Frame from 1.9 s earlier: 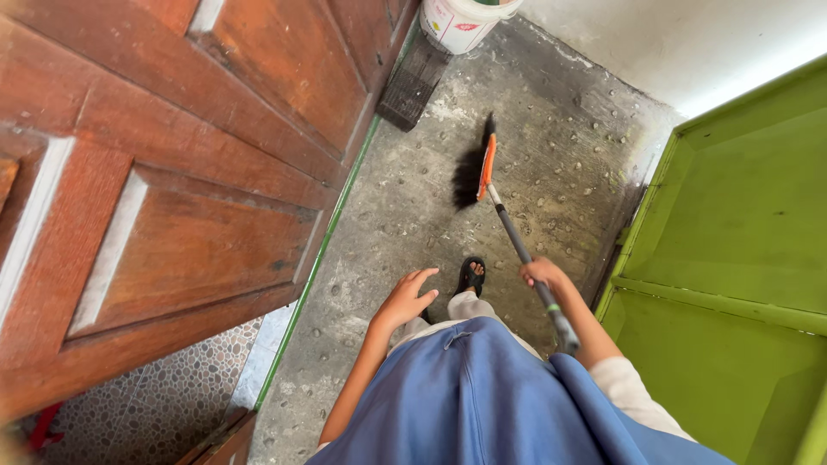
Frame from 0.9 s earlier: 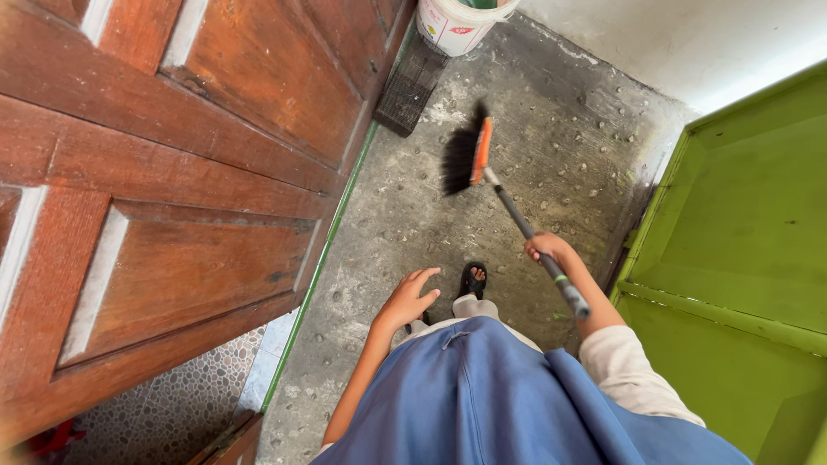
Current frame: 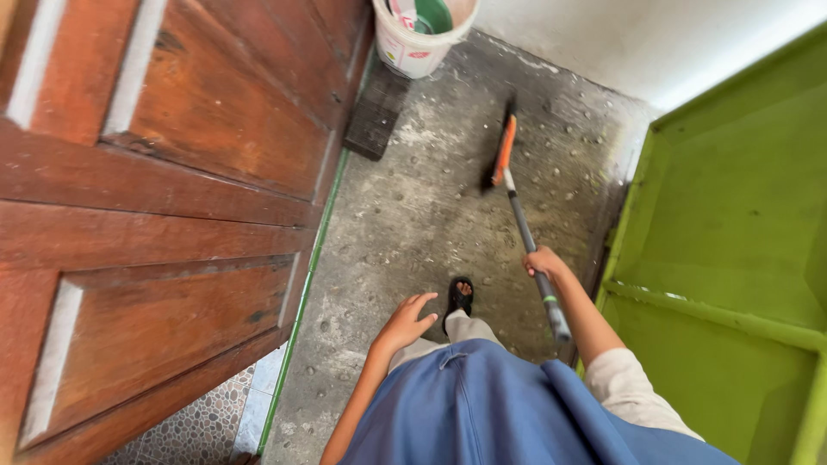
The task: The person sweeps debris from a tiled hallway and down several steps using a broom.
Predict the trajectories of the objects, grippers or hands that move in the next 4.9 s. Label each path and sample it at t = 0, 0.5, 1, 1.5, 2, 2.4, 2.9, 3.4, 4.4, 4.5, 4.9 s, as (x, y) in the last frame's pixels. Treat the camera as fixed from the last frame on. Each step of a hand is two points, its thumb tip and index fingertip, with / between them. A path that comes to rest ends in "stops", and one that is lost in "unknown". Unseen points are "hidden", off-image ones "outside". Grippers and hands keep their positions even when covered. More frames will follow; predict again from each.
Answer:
orange-headed broom with gray handle: (517, 209) (469, 264) (527, 239) (490, 271) (505, 254) (489, 280) (550, 216) (461, 224) (475, 118) (469, 115) (553, 127)
left hand: (436, 319)/(436, 295) (453, 301)/(456, 278) (453, 306)/(456, 283) (460, 300)/(464, 276) (454, 304)/(457, 280) (465, 305)/(470, 282) (458, 315)/(461, 291) (466, 301)/(470, 279) (463, 160)/(469, 143) (457, 155)/(463, 138) (451, 148)/(457, 132)
right hand: (520, 260)/(521, 260) (499, 316)/(499, 310) (537, 298)/(540, 293) (514, 318)/(515, 313) (529, 330)/(530, 315) (512, 333)/(513, 325) (548, 270)/(555, 268) (492, 278)/(493, 273) (499, 176)/(498, 172) (491, 169)/(491, 167) (543, 163)/(547, 166)

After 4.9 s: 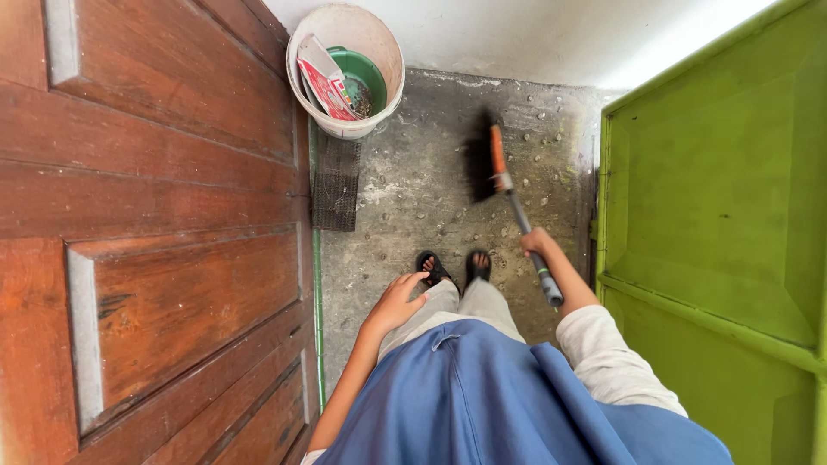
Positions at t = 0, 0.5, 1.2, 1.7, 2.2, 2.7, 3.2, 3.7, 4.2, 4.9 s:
orange-headed broom with gray handle: (516, 204) (468, 164) (539, 116) (486, 100) (545, 107) (504, 118) (579, 111) (488, 143) (586, 139) (571, 156)
left hand: (426, 298)/(426, 273) (434, 252)/(435, 228) (465, 158)/(463, 140) (475, 141)/(473, 123) (486, 134)/(485, 117) (498, 132)/(497, 116) (508, 135)/(508, 119) (522, 140)/(524, 120) (529, 146)/(533, 128) (546, 151)/(557, 135)
right hand: (516, 241)/(520, 245) (502, 218)/(503, 212) (555, 167)/(558, 168) (516, 140)/(517, 139) (572, 163)/(571, 158) (530, 161)/(528, 158) (583, 160)/(586, 159) (523, 191)/(518, 187) (581, 185)/(585, 185) (562, 201)/(564, 199)

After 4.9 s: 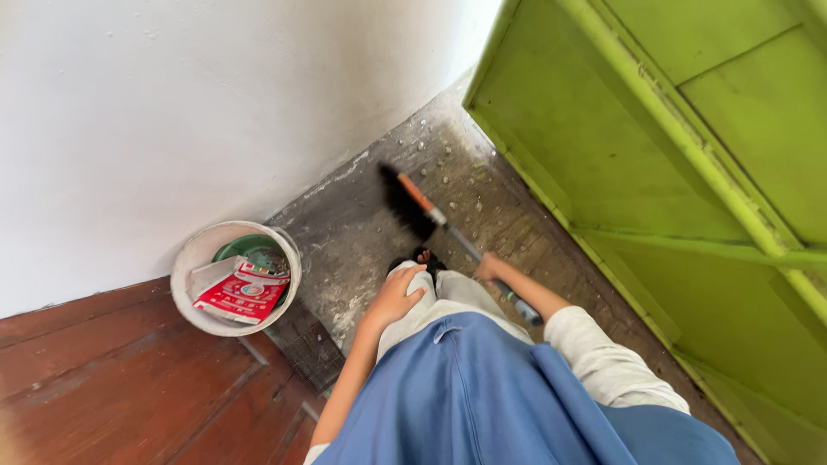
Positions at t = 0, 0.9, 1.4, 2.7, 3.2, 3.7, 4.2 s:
orange-headed broom with gray handle: (456, 234) (487, 261) (473, 322) (557, 329) (561, 350) (559, 404) (600, 398)
left hand: (425, 291)/(424, 266) (404, 300)/(415, 280) (438, 327)/(450, 305) (496, 387)/(504, 364) (525, 403)/(536, 380) (540, 413)/(550, 393) (556, 421)/(569, 405)
right hand: (478, 277)/(479, 271) (480, 310)/(487, 305) (489, 377)/(490, 373) (545, 386)/(553, 375) (543, 400)/(549, 390) (561, 464)/(558, 455) (582, 460)/(585, 448)

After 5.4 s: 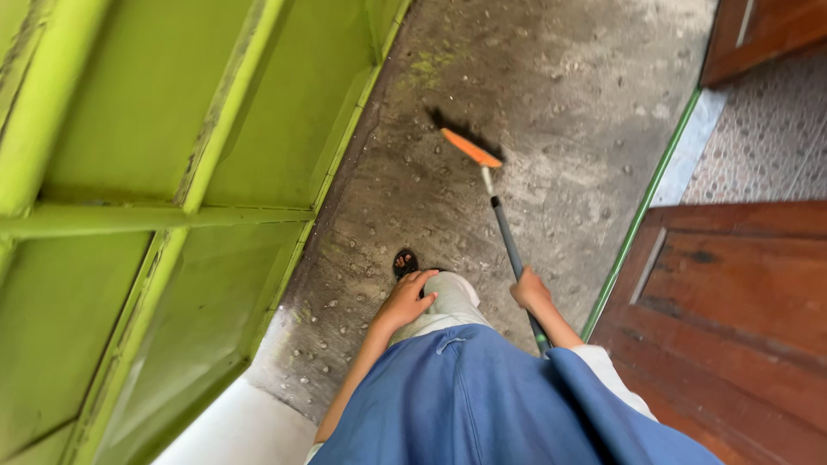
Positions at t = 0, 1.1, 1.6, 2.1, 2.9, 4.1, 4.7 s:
orange-headed broom with gray handle: (500, 217) (500, 196) (418, 207) (523, 171) (480, 127) (523, 84) (486, 74)
left hand: (436, 296)/(436, 272) (413, 284)/(417, 264) (396, 281)/(399, 261) (402, 259)/(406, 237) (440, 180)/(444, 162) (477, 114)/(482, 98) (458, 61)/(462, 47)
right hand: (519, 288)/(524, 278) (493, 269)/(504, 259) (431, 253)/(437, 246) (507, 237)/(520, 227) (493, 197)/(500, 183) (531, 151)/(537, 139) (487, 112)/(488, 118)

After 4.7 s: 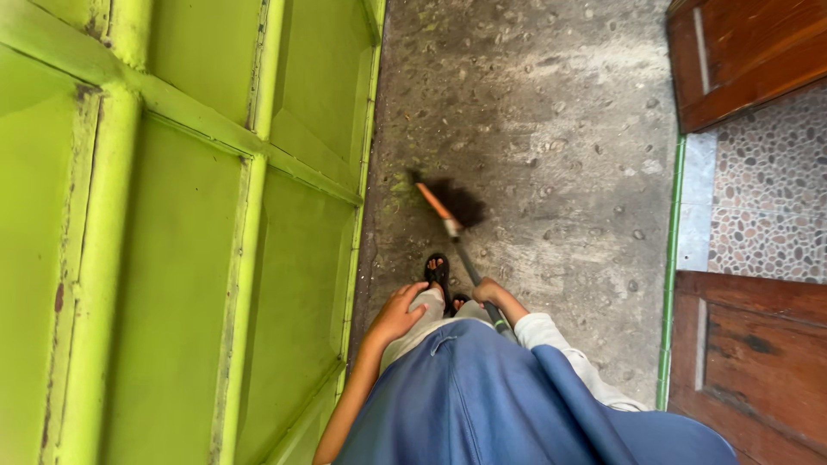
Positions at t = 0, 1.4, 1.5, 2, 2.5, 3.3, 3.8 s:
orange-headed broom with gray handle: (461, 252) (470, 199) (495, 189) (481, 192) (488, 150) (451, 152) (521, 85)
left hand: (426, 308)/(426, 285) (425, 264)/(430, 244) (427, 264)/(431, 243) (421, 257)/(424, 238) (429, 229)/(431, 211) (434, 199)/(436, 182) (442, 165)/(442, 149)
right hand: (473, 291)/(477, 294) (489, 264)/(495, 252) (505, 259)/(515, 248) (483, 239)/(489, 237) (509, 216)/(514, 205) (468, 193)/(471, 195) (527, 149)/(538, 142)

